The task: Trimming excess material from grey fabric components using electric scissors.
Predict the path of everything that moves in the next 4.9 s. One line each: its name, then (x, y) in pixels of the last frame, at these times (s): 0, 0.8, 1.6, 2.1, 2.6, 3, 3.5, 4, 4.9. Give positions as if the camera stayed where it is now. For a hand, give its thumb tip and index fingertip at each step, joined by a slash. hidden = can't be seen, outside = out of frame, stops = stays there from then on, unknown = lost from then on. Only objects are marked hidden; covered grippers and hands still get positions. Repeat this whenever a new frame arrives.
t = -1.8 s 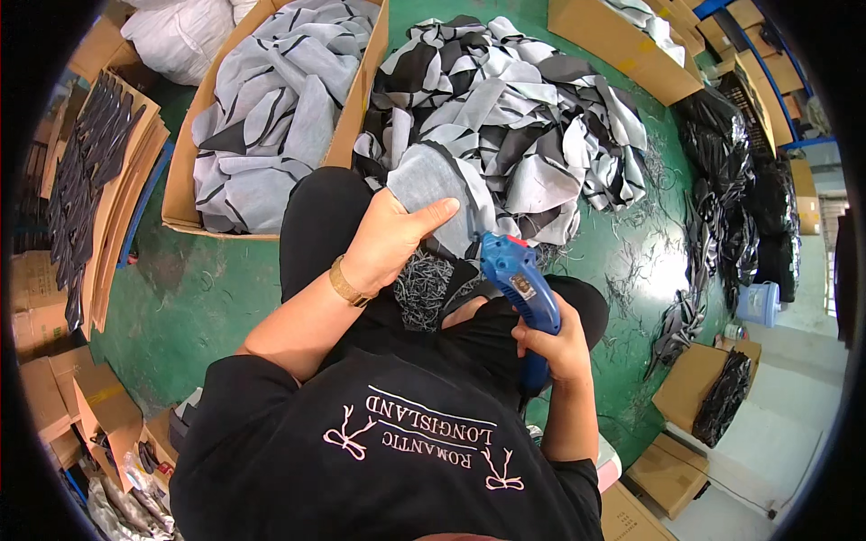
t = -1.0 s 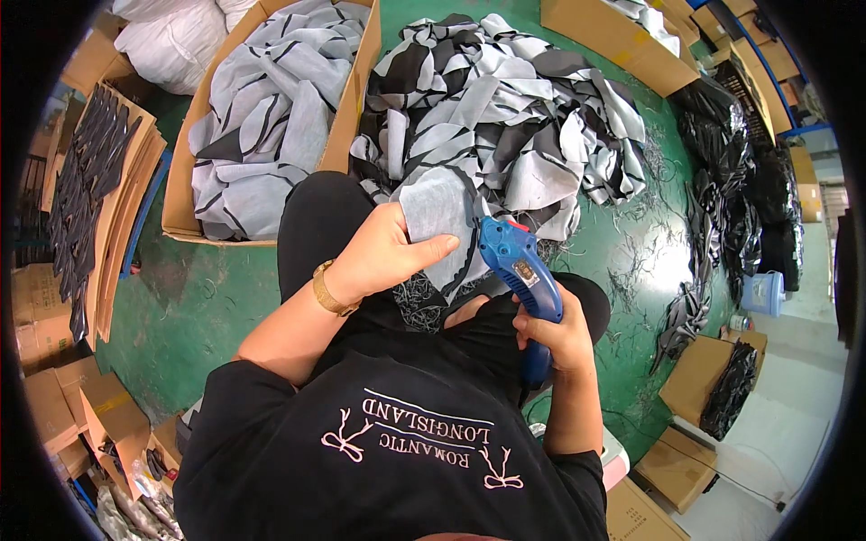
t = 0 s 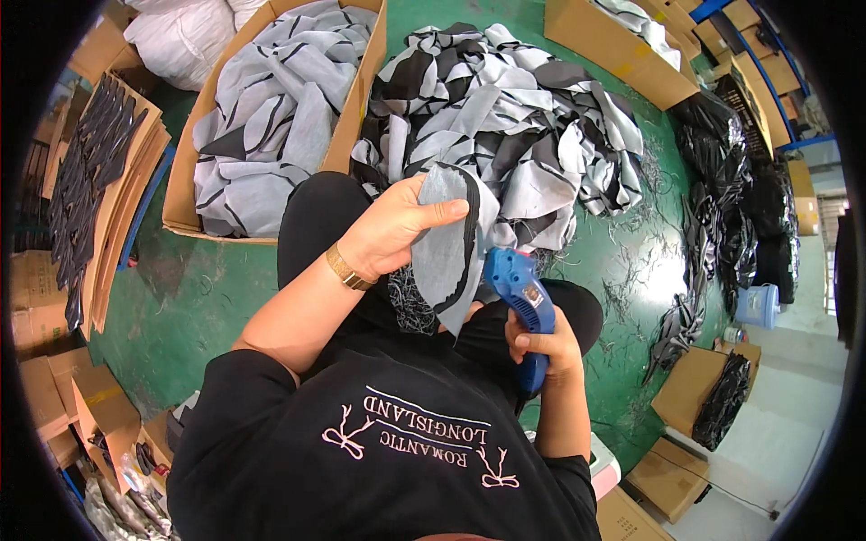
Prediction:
blue electric scissors: (524, 298) (543, 259) (525, 291) (522, 296) (503, 218) (542, 228) (516, 243) (521, 292) (550, 302)
grey fabric piece with black trim: (451, 243) (455, 245) (444, 229) (432, 250) (467, 271) (470, 226) (445, 216) (446, 202) (467, 229)
left hand: (464, 204)/(472, 190) (466, 209)/(483, 194) (459, 220)/(462, 209) (436, 255)/(450, 247) (459, 235)/(480, 236) (446, 197)/(477, 205) (451, 196)/(464, 191) (455, 204)/(458, 189) (474, 257)/(490, 241)
right hand: (522, 342)/(512, 319) (527, 304)/(522, 284) (517, 335)/(522, 308) (517, 338)/(516, 308) (487, 273)/(502, 240) (527, 278)/(533, 253) (508, 286)/(516, 260) (508, 336)/(512, 313) (542, 344)/(543, 318)

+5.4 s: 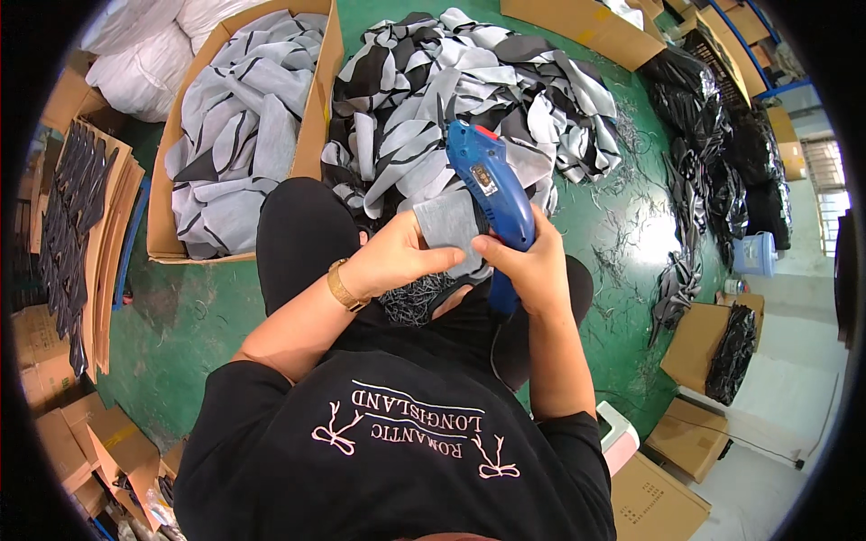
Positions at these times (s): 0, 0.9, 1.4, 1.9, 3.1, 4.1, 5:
blue electric scissors: (492, 191) (511, 277) (514, 256) (483, 194) (515, 275) (559, 201) (551, 182)
grey fabric piece with black trim: (451, 227) (426, 192) (434, 202) (452, 249) (429, 248) (225, 136) (225, 136)
left hand: (464, 248)/(479, 223) (437, 198)/(442, 180) (444, 224)/(446, 207) (451, 224)/(463, 216) (432, 226)/(436, 215) (185, 164)/(174, 158) (427, 156)/(420, 159)
right hand: (477, 242)/(495, 219) (506, 318)/(515, 291) (504, 300)/(511, 275) (469, 244)/(489, 222) (511, 318)/(510, 289) (551, 238)/(541, 219) (550, 214)/(535, 206)

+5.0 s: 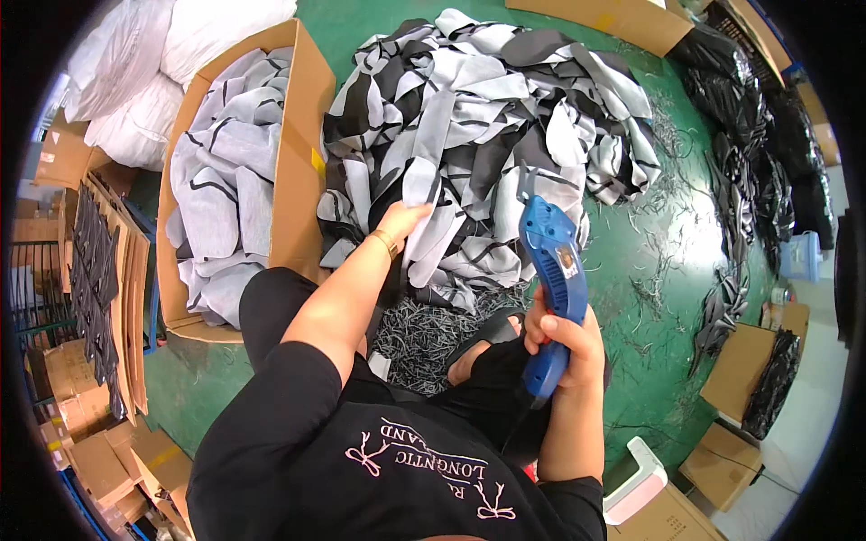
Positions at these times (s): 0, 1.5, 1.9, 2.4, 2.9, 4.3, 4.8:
blue electric scissors: (558, 268) (472, 379) (477, 375) (485, 375) (495, 331) (475, 369) (478, 342)
grey fabric piece with black trim: (428, 216) (334, 286) (348, 285) (366, 293) (384, 310) (357, 328) (373, 334)
left hand: (430, 204)/(425, 205) (375, 311)/(389, 326) (389, 317)/(405, 325) (395, 329)/(402, 341) (401, 360)/(415, 340) (359, 321)/(369, 305) (384, 348)/(391, 327)
right hand: (550, 323)/(538, 296) (461, 423)/(473, 395) (466, 420)/(478, 392) (472, 423)/(483, 391) (462, 388)/(488, 347) (465, 417)/(479, 375) (460, 398)/(470, 360)

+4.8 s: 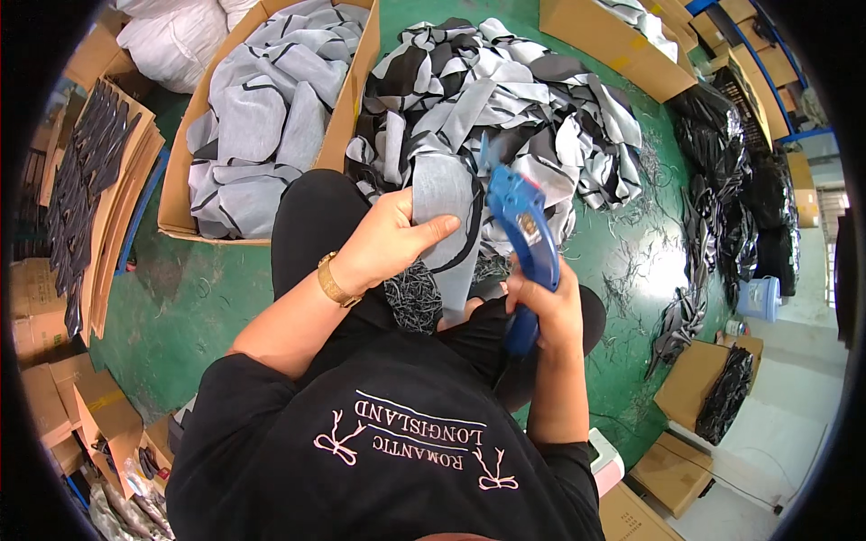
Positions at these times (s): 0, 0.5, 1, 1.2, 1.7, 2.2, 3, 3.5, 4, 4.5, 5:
blue electric scissors: (528, 235) (512, 200) (514, 275) (516, 272) (518, 275) (518, 264) (527, 219) (526, 285) (536, 282) (545, 288) (534, 202)
grey fabric piece with black trim: (444, 214) (452, 231) (443, 208) (441, 208) (436, 216) (433, 233) (461, 210) (445, 186) (453, 190) (460, 205) (474, 232)
left hand: (455, 224)/(459, 213) (462, 201)/(472, 195) (450, 186)/(456, 169) (449, 193)/(454, 172) (439, 220)/(453, 196) (424, 246)/(445, 220) (456, 173)/(482, 179) (472, 190)/(472, 170) (481, 207)/(482, 192) (468, 227)/(481, 217) (478, 268)/(503, 239)
right hand: (509, 282)/(514, 257) (494, 246)/(509, 222) (502, 321)/(508, 291) (504, 320)/(509, 290) (510, 323)/(510, 297) (505, 309)/(502, 285) (506, 275)/(515, 241) (513, 327)/(521, 304) (522, 329)/(528, 303) (536, 333)/(540, 307) (511, 252)/(530, 228)

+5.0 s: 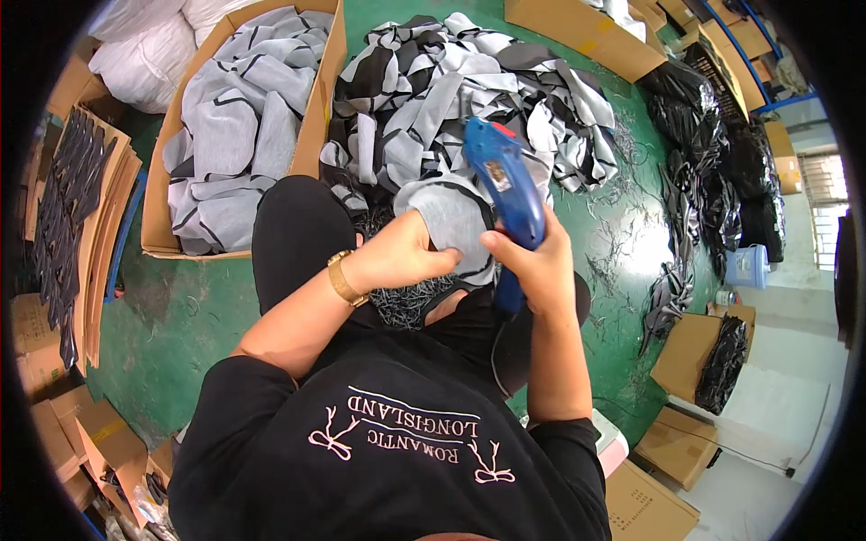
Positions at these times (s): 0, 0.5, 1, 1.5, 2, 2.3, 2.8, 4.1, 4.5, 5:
blue electric scissors: (506, 188) (523, 232) (503, 289) (513, 245) (484, 194) (504, 259) (492, 261) (523, 221) (566, 194) (564, 189)
grey fabric piece with black trim: (449, 223) (433, 212) (433, 192) (437, 205) (438, 235) (411, 195) (414, 198) (418, 210) (184, 147) (184, 147)
left hand: (456, 257)/(478, 227) (442, 203)/(453, 188) (440, 210)/(449, 190) (445, 234)/(457, 210) (432, 204)/(447, 206) (411, 183)/(419, 178) (419, 196)/(426, 188) (400, 217)/(411, 200) (248, 118)/(252, 110) (428, 205)/(416, 187)
right hand: (487, 239)/(505, 214) (510, 280)/(506, 260) (500, 337)/(490, 318) (506, 288)/(497, 271) (475, 238)/(487, 217) (495, 303)/(503, 273) (487, 306)/(492, 276) (516, 269)/(508, 246) (557, 227)/(545, 209) (561, 218)/(547, 206)

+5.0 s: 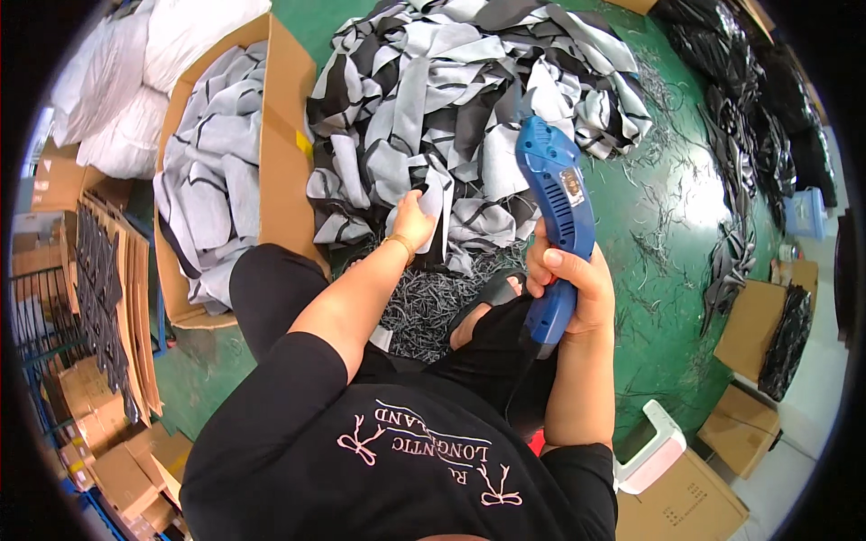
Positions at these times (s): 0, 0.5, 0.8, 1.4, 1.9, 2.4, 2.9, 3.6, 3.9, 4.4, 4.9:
blue electric scissors: (559, 203) (531, 189) (477, 227) (437, 231) (466, 227) (462, 320) (470, 317) (435, 246) (448, 271) (473, 329) (472, 330)
grey fabric piece with black trim: (432, 206) (440, 225) (386, 220) (342, 302) (285, 296) (278, 267) (274, 270) (325, 287) (285, 312) (265, 315) (280, 318)
left hand: (434, 215)/(419, 196) (412, 182)/(424, 178) (457, 288)/(461, 244) (323, 243)/(353, 227) (342, 275)/(351, 238) (357, 252)/(356, 232) (360, 267)/(364, 258) (377, 314)/(388, 285) (331, 262)/(342, 241) (320, 264)/(330, 241) (336, 289)/(346, 271)
right hand: (552, 253)/(540, 227) (522, 224)/(517, 207) (454, 256)/(467, 233) (416, 296)/(447, 245) (452, 286)/(473, 250) (456, 373)/(470, 337) (463, 372)/(476, 336) (414, 321)/(450, 275) (438, 327)/(455, 286) (472, 385)/(479, 347) (471, 384)/(476, 348)

